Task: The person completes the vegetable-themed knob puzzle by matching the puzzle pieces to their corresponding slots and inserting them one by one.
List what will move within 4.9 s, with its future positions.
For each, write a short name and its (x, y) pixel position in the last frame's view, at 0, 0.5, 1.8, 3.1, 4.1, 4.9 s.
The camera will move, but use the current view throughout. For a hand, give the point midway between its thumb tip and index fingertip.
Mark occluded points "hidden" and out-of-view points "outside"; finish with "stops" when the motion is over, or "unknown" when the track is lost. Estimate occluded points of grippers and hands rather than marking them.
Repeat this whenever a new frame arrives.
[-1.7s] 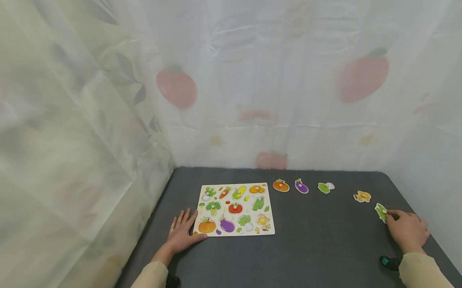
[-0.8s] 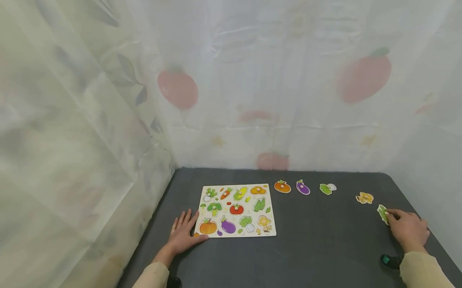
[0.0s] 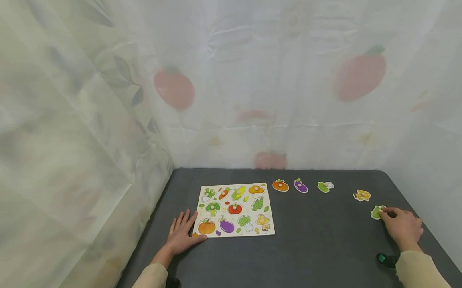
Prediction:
green pea pod puzzle piece: (379, 212) (372, 209) (293, 199) (259, 204) stops
right hand: (383, 213) (375, 209) (290, 199) (257, 203) stops

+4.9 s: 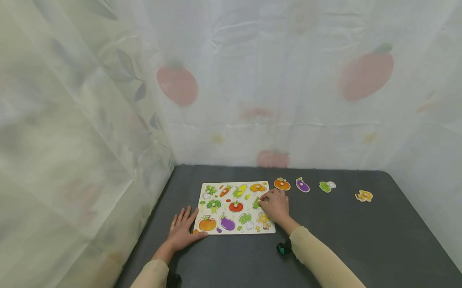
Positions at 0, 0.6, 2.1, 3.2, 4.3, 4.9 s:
right hand: (255, 202) (255, 203) (280, 185) (280, 184) (279, 184) (274, 183)

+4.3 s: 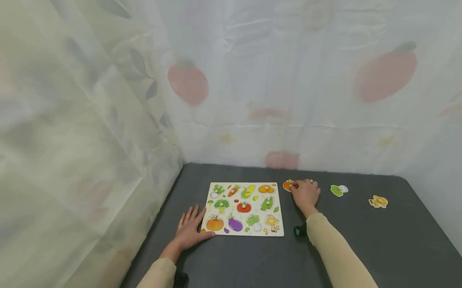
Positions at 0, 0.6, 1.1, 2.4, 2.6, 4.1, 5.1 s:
orange pumpkin puzzle piece: (290, 186) (286, 184) (257, 195) (214, 223) stops
right hand: (289, 186) (283, 185) (252, 197) (209, 223) (208, 223) (219, 209) (295, 190)

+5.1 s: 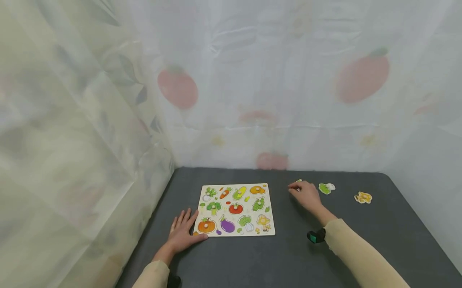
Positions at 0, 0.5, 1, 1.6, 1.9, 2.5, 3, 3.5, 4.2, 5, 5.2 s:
purple eggplant puzzle piece: (302, 187) (302, 187) (302, 187) (301, 187) (301, 187) (301, 187) (300, 186) (300, 187) (297, 184) (267, 195) (260, 199)
right hand: (285, 189) (301, 187) (300, 187) (299, 187) (299, 186) (299, 186) (299, 186) (299, 186) (295, 185) (263, 197) (256, 201)

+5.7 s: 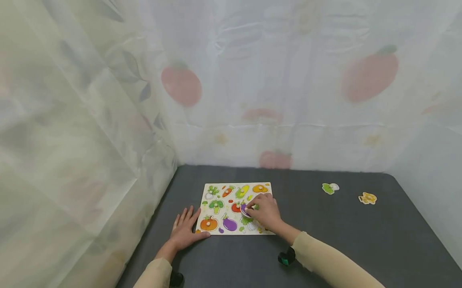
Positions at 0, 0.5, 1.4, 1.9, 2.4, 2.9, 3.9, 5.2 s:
purple eggplant puzzle piece: (245, 210) (233, 220) (229, 223) stops
right hand: (241, 211) (228, 221) (223, 224) (221, 225) (221, 224) (221, 224) (222, 224) (262, 201)

